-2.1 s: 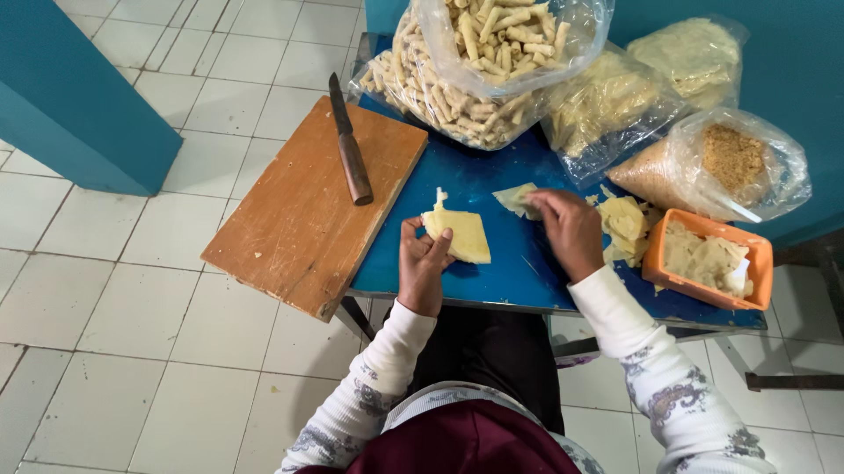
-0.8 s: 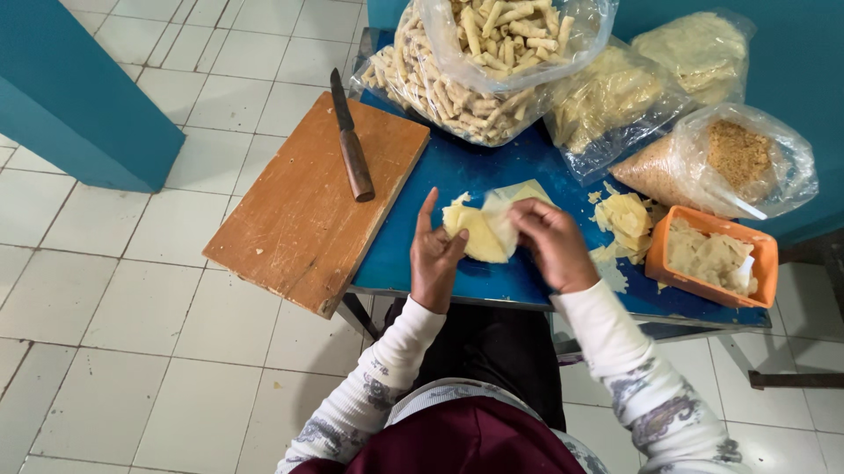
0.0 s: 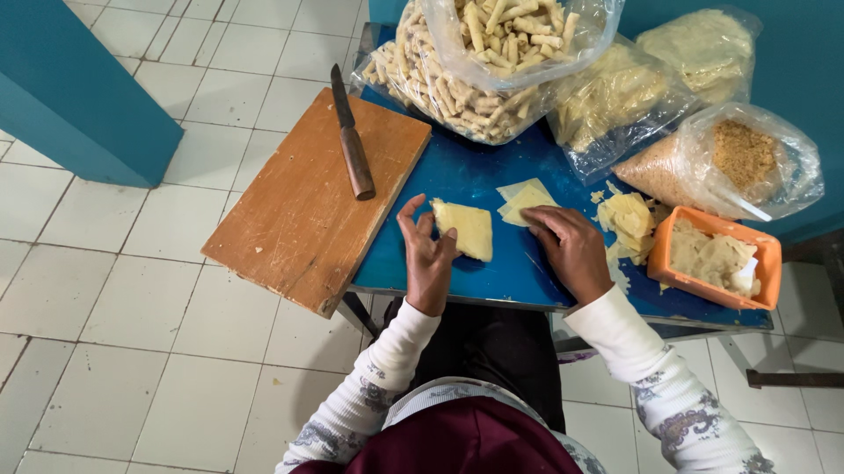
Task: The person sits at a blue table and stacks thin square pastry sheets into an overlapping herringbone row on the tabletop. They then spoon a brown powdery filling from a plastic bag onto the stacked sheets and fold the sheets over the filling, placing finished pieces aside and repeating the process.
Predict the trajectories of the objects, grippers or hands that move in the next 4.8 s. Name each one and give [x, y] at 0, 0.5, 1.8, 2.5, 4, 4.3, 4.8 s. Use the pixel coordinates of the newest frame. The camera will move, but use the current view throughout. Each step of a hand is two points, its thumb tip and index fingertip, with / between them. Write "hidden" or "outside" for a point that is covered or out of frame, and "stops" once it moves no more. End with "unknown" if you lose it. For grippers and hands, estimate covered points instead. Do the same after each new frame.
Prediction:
stack of thin yellow pastry sheets: [466, 229] [468, 223] [462, 226] [462, 231] [440, 233] [439, 233] [454, 236]
thin square pastry sheet: hidden hidden hidden hidden [565, 179] [529, 219] [524, 224]
left hand: [454, 231]/[423, 196] [457, 231]/[423, 196] [447, 229]/[428, 202] [465, 235]/[436, 204] [429, 234]/[399, 204] [415, 230]/[397, 208] [439, 233]/[416, 209]
right hand: [531, 227]/[526, 210] [480, 235]/[486, 228] [532, 229]/[529, 212] [481, 233]/[479, 233] [566, 198]/[564, 194] [544, 239]/[531, 224] [519, 242]/[521, 225]

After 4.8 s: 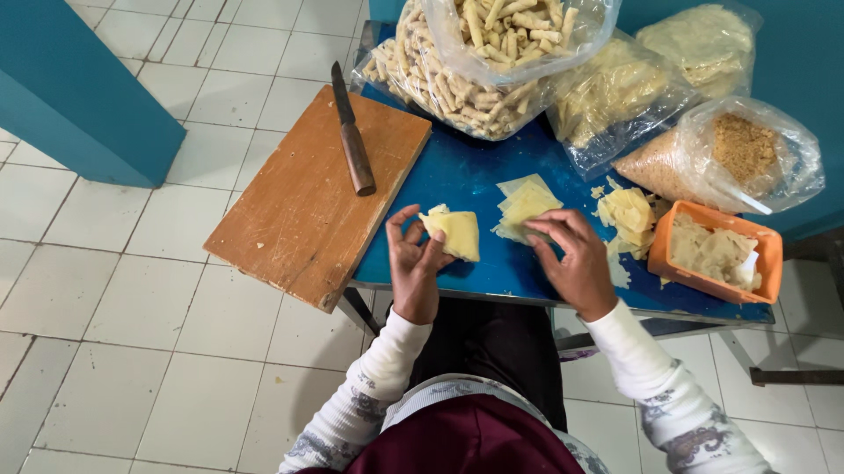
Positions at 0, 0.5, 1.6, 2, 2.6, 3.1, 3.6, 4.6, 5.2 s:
thin square pastry sheet: hidden hidden [482, 233] [566, 203] [527, 228] [536, 228] hidden hidden hidden
thin square pastry sheet: hidden hidden hidden hidden hidden hidden [507, 244] [525, 238] [529, 234]
left hand: [440, 230]/[417, 206] [450, 231]/[435, 210] [460, 239]/[433, 204] [437, 232]/[412, 206] [437, 231]/[417, 206] [464, 243]/[436, 209] [455, 239]/[431, 209] [442, 238]/[423, 210] [466, 244]/[436, 206]
right hand: [520, 238]/[522, 221] [478, 235]/[478, 235] [498, 236]/[492, 236] [567, 205]/[566, 198] [534, 251]/[526, 242] [476, 250]/[484, 234] [539, 226]/[530, 221] [527, 251]/[524, 237] [493, 241]/[492, 239]

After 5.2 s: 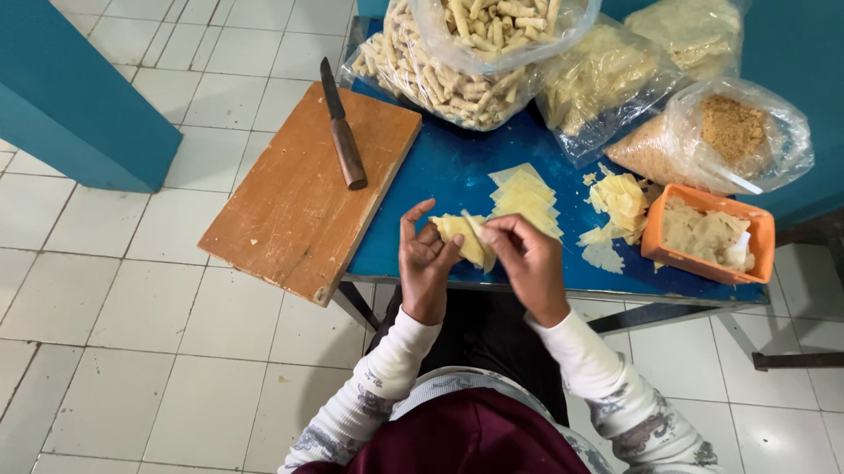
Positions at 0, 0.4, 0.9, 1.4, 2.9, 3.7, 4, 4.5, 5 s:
stack of thin yellow pastry sheets: [460, 238] [448, 232] [443, 229] [464, 233] [469, 242] [462, 245] [429, 238] [418, 236] [418, 236]
thin square pastry sheet: [480, 237] [550, 215] [525, 235] [535, 231] hidden hidden hidden hidden hidden
thin square pastry sheet: hidden hidden hidden hidden hidden [551, 239] [541, 237] [519, 265] [514, 264]
left hand: [461, 237]/[431, 200] [436, 232]/[412, 201] [424, 229]/[405, 203] [454, 235]/[432, 205] [460, 244]/[441, 217] [445, 237]/[432, 222] [420, 226]/[414, 199] [509, 291]/[501, 264] [488, 272]/[486, 270]
right hand: [488, 232]/[488, 231] [574, 203]/[570, 194] [528, 255]/[523, 248] [473, 250]/[480, 235] [483, 268]/[493, 246] [576, 235]/[574, 230] [557, 248]/[557, 241] [525, 279]/[520, 267] [508, 303]/[503, 262]

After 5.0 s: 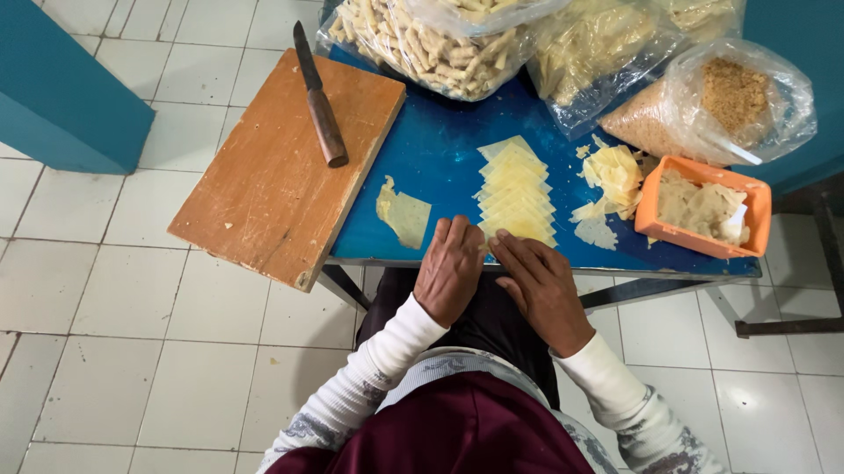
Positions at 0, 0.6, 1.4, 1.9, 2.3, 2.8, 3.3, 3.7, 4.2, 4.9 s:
stack of thin yellow pastry sheets: [405, 215] [405, 215] [410, 214] [463, 248] [478, 265] [482, 248] [509, 254] [517, 265] [511, 252] [523, 253]
left hand: [478, 251]/[476, 249] [482, 244]/[485, 235] [391, 199]/[380, 182] [461, 234]/[458, 229] [485, 256]/[479, 251] [473, 239]/[470, 243] [491, 246]/[482, 241] [513, 256]/[514, 246] [491, 247]/[495, 227] [503, 279]/[514, 249]
right hand: [499, 281]/[493, 240] [516, 274]/[493, 241] [502, 266]/[494, 224] [461, 249]/[472, 205] [490, 235]/[493, 228] [612, 205]/[625, 167] [540, 242]/[540, 236] [531, 276]/[526, 267] [523, 247]/[539, 233] [627, 234]/[652, 201]

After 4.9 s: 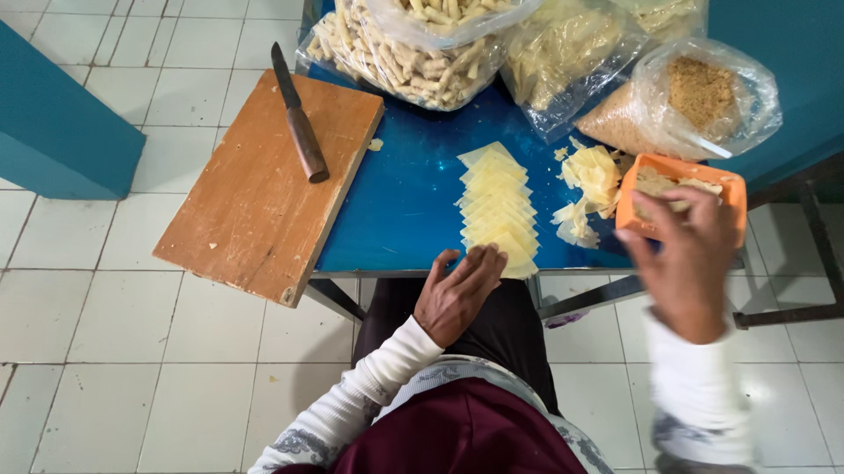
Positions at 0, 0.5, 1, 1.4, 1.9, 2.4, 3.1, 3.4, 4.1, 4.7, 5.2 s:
left hand: [495, 284]/[503, 253] [493, 283]/[502, 251] [490, 282]/[502, 251] [490, 283]/[503, 252] [497, 287]/[494, 251] [495, 282]/[495, 250] [510, 300]/[490, 265] [513, 294]/[493, 243] [499, 242]/[488, 201] [501, 233]/[486, 191] [506, 219]/[490, 182]
right hand: [613, 233]/[635, 198] [630, 238]/[652, 209] [630, 239]/[650, 211] [629, 238]/[649, 210] [545, 263]/[508, 236] [559, 255]/[508, 234] [563, 226]/[510, 205] [554, 224]/[499, 200] [557, 214]/[497, 198] [550, 186]/[494, 163] [524, 164]/[468, 140]

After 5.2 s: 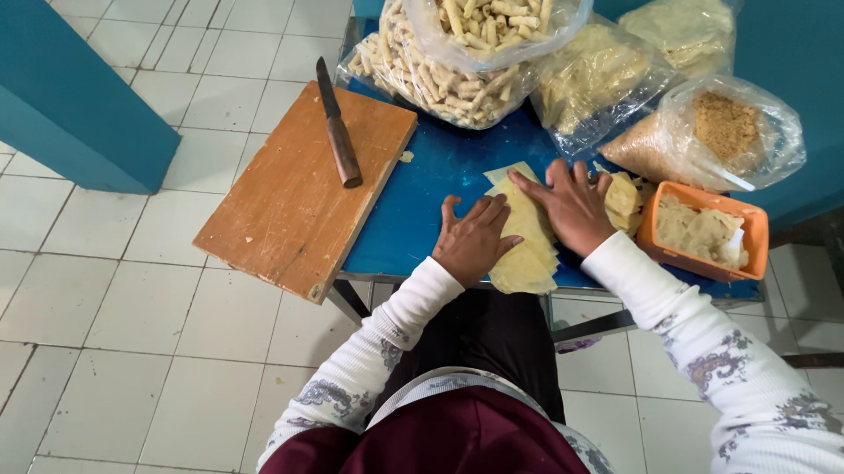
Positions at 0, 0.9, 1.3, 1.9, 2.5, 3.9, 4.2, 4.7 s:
small white plastic spoon: [735, 179] [735, 179] [735, 179] [727, 175] [737, 142] [722, 167] [747, 156] [727, 165]
left hand: [525, 237]/[511, 200] [530, 233]/[513, 202] [533, 233]/[514, 200] [525, 217]/[512, 197] [500, 251]/[487, 222] [497, 274]/[480, 263] [497, 275]/[489, 264] [495, 275]/[491, 257]
right hand: [545, 186]/[493, 159] [565, 171]/[500, 151] [556, 181]/[502, 149] [740, 119]/[735, 127] [768, 170]/[760, 163] [746, 178]/[739, 172] [771, 168]/[765, 164] [759, 177]/[746, 170]

